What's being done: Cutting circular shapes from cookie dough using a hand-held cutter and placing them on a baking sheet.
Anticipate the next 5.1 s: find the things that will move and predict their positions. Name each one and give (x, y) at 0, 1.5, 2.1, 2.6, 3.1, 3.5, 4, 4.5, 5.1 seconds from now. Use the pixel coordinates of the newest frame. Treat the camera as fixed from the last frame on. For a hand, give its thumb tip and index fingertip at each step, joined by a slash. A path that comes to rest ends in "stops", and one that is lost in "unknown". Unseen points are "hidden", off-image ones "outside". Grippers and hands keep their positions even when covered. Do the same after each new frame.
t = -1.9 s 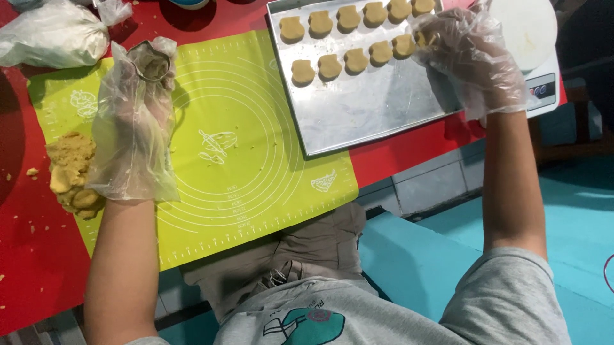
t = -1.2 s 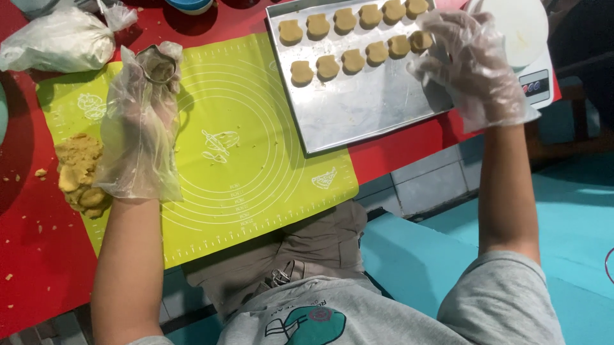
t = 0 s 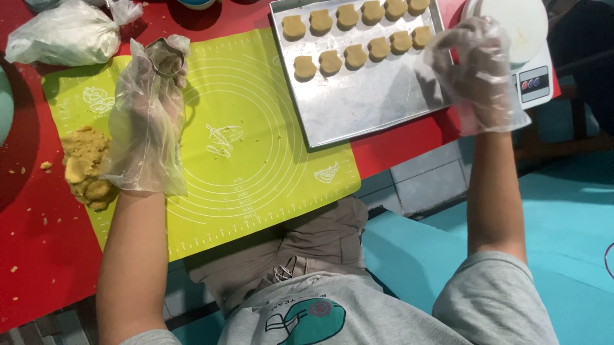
metal cookie cutter: (166, 58) (284, 101) (273, 88) (268, 93) (219, 139) stops
large lump of dough: (88, 168) (88, 168) (88, 168) (88, 168) (88, 168) (92, 166) (103, 160) (101, 158) (93, 161)
left hand: (129, 69)/(149, 63) (268, 94)/(275, 86) (255, 67)/(280, 78) (252, 81)/(269, 77) (200, 126)/(200, 122) (101, 177)/(14, 164) (120, 172)/(35, 158) (105, 175)/(32, 162) (114, 176)/(33, 157)
right hand: (442, 49)/(447, 34) (432, 62)/(441, 41) (449, 52)/(457, 21) (417, 52)/(434, 13) (272, 119)/(266, 89) (203, 148)/(193, 105) (112, 177)/(79, 148) (111, 164)/(100, 156) (117, 138)/(109, 127)

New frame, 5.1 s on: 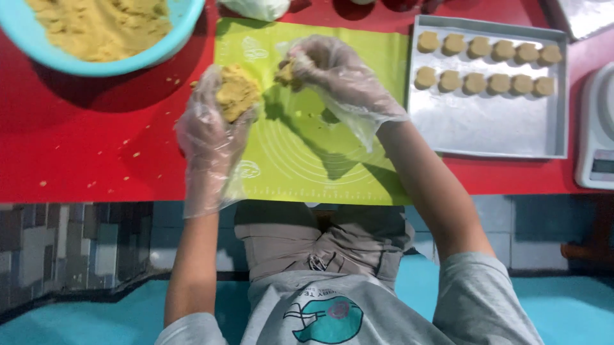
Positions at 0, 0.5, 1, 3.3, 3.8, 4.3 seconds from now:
metal cookie cutter: (330, 115) (330, 115) hidden hidden (343, 102) (343, 107)
small cookie-sized dough piece: (288, 73) (349, 81) (255, 80) hidden (344, 102) (343, 107)
left hand: (257, 106)/(212, 69) (262, 102)/(219, 59) (242, 98)/(218, 62) (359, 106)/(341, 87) (306, 75)/(362, 106) (301, 76)/(342, 84)
right hand: (292, 72)/(289, 61) (342, 91)/(340, 67) (254, 93)/(236, 55) (344, 90)/(346, 85) (350, 69)/(376, 84) (361, 69)/(368, 77)

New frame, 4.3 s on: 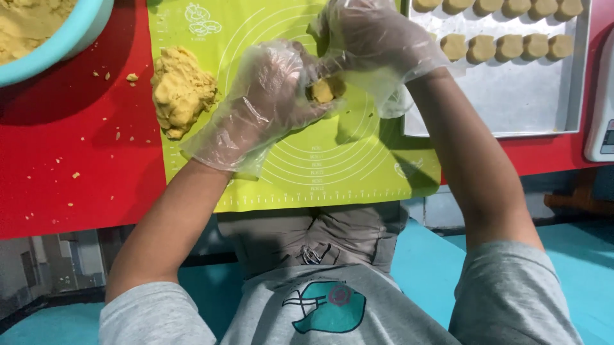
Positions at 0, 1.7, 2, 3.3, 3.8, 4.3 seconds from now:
left hand: (269, 57)/(321, 62) (312, 101)/(302, 93) (324, 97)/(289, 90) (327, 118)/(286, 61) (327, 108)/(297, 66) (331, 112)/(287, 66)
right hand: (344, 40)/(353, 51) (338, 90)/(325, 77) (330, 95)/(329, 79) (339, 102)/(346, 105) (325, 87)/(349, 60) (313, 82)/(339, 60)

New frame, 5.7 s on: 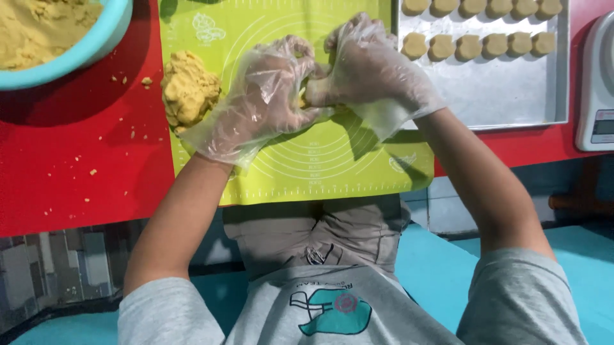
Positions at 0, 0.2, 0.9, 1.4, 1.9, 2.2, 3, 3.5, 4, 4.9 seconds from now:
left hand: (332, 115)/(316, 67) (328, 118)/(298, 71) (321, 107)/(281, 47) (332, 105)/(308, 74) (320, 96)/(298, 100) (317, 111)/(285, 128) (290, 114)/(285, 112) (290, 128)/(277, 119) (164, 92)/(157, 75) (178, 102)/(154, 72)
right hand: (313, 94)/(341, 65) (318, 96)/(337, 55) (321, 100)/(306, 74) (329, 73)/(337, 58) (327, 93)/(348, 93) (332, 107)/(345, 105) (309, 129)/(314, 124) (309, 141)/(294, 125) (319, 133)/(309, 78) (314, 139)/(298, 83)

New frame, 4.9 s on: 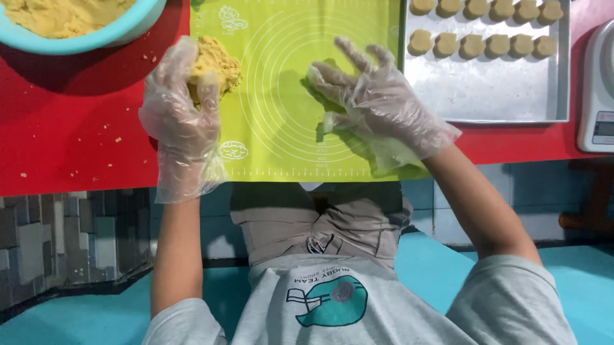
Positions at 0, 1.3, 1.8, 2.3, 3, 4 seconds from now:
left hand: (206, 74)/(187, 46) (212, 73)/(187, 50) (193, 78)/(185, 49) (192, 80)/(180, 48) (331, 23)/(339, 13) (332, 100)/(310, 43)
right hand: (324, 121)/(312, 70) (337, 97)/(338, 91) (275, 90)/(296, 100) (269, 83)/(274, 43) (346, 84)/(337, 70) (348, 73)/(346, 58)

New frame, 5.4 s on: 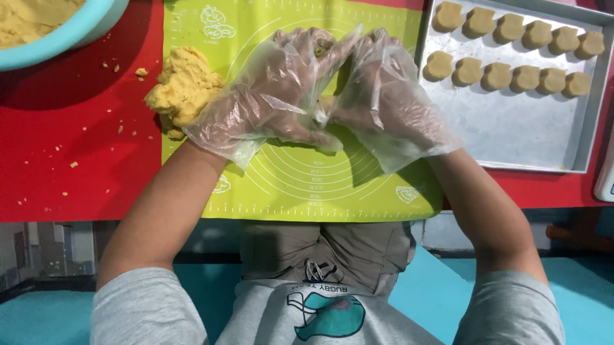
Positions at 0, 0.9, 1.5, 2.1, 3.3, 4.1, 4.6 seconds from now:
metal cookie cutter: hidden (327, 108) (363, 84) (318, 40) (337, 69) (337, 73) (334, 61)
small cookie-sized dough piece: hidden (327, 108) (366, 84) (318, 39) (337, 68) (341, 77) (347, 90)
left hand: (340, 153)/(354, 33) (310, 46)/(298, 14) (292, 79)/(303, 77) (286, 46)/(308, 50) (281, 56)/(296, 47) (292, 68)/(307, 62) (305, 71)/(327, 37)
right hand: (343, 109)/(361, 67) (328, 91)/(336, 105) (363, 72)/(367, 36) (374, 48)/(376, 38) (357, 75)/(324, 63) (359, 75)/(332, 63) (364, 61)/(341, 54)

